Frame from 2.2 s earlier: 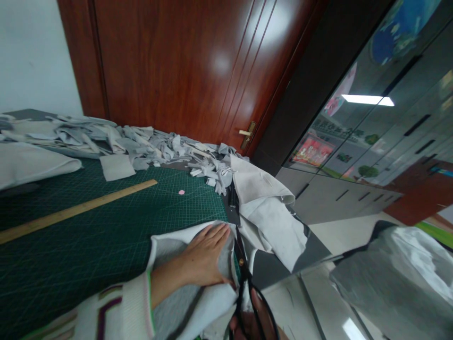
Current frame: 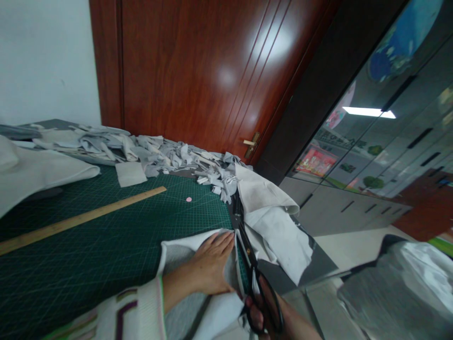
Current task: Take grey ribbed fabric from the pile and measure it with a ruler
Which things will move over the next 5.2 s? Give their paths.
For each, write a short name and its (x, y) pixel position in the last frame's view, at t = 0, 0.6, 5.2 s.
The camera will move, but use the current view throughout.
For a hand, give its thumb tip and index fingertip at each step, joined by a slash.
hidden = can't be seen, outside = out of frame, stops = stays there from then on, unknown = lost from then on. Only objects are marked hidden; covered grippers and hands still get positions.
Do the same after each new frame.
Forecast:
black scissors: (253, 266) (260, 241) (245, 240)
grey and white fleece piece: (200, 288) (191, 272) (198, 271)
left hand: (241, 294)/(234, 240) (199, 229)/(197, 217) (255, 220)/(250, 222)
right hand: (261, 276)/(244, 309) (255, 241)/(263, 260) (263, 287)/(261, 222)

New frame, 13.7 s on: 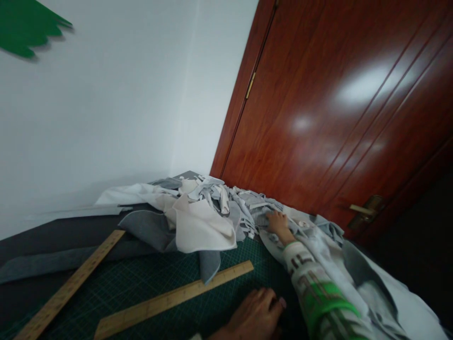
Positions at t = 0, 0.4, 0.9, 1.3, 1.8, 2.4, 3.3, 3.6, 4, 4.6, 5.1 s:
grey ribbed fabric: (263, 215) (277, 191) (300, 228) outside outside outside outside outside outside outside outside
left hand: (279, 332)/(283, 305) (277, 332)/(286, 305) (298, 299)/(283, 258) outside/(323, 265) (302, 300)/(302, 299) outside/(282, 295) outside (224, 317)/(217, 323) (192, 291)/(182, 295) outside outside
right hand: (264, 220)/(266, 217) (292, 179)/(288, 181) unknown

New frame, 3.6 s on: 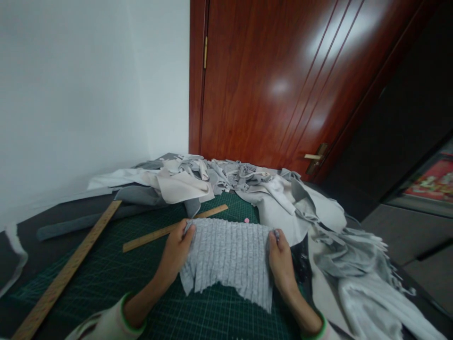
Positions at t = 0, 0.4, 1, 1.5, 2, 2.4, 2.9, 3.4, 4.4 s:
grey ribbed fabric: (228, 257) (236, 244) (231, 271) (229, 277) (225, 281) (223, 279) (223, 280) (221, 275) (221, 275)
short wooden ruler: (173, 228) (173, 228) (173, 228) (173, 228) (173, 228) (173, 228) (173, 228) (178, 226) (193, 220)
left hand: (196, 226)/(194, 232) (173, 216)/(168, 222) (195, 267)/(200, 262) (200, 254)/(193, 272) (188, 262)/(187, 246) (214, 286)/(220, 252) (200, 285)/(201, 249) (198, 290)/(201, 253) (203, 286)/(197, 248)
right hand: (269, 231)/(268, 236) (320, 237)/(317, 240) (267, 240)/(266, 241) (271, 268)/(275, 270) (271, 280)/(273, 272) (228, 295)/(226, 259) (251, 283)/(251, 257) (223, 219)/(218, 209) (240, 231)/(232, 230)

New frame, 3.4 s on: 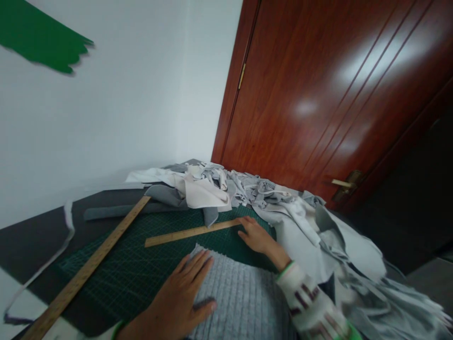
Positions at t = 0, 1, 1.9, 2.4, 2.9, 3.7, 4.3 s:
short wooden ruler: (197, 230) (213, 228) (234, 278) (232, 269) stops
left hand: (207, 305)/(214, 264) (212, 302)/(214, 258) (205, 299)/(227, 277) (213, 307)/(231, 277) (214, 310)/(228, 276) (214, 306)/(229, 271) (211, 305)/(227, 269)
right hand: (239, 233)/(235, 221) (257, 251)/(248, 247) (280, 309)/(268, 285) (276, 295)/(263, 276) (279, 297)/(271, 274) (279, 292)/(271, 273) (276, 289)/(272, 275)

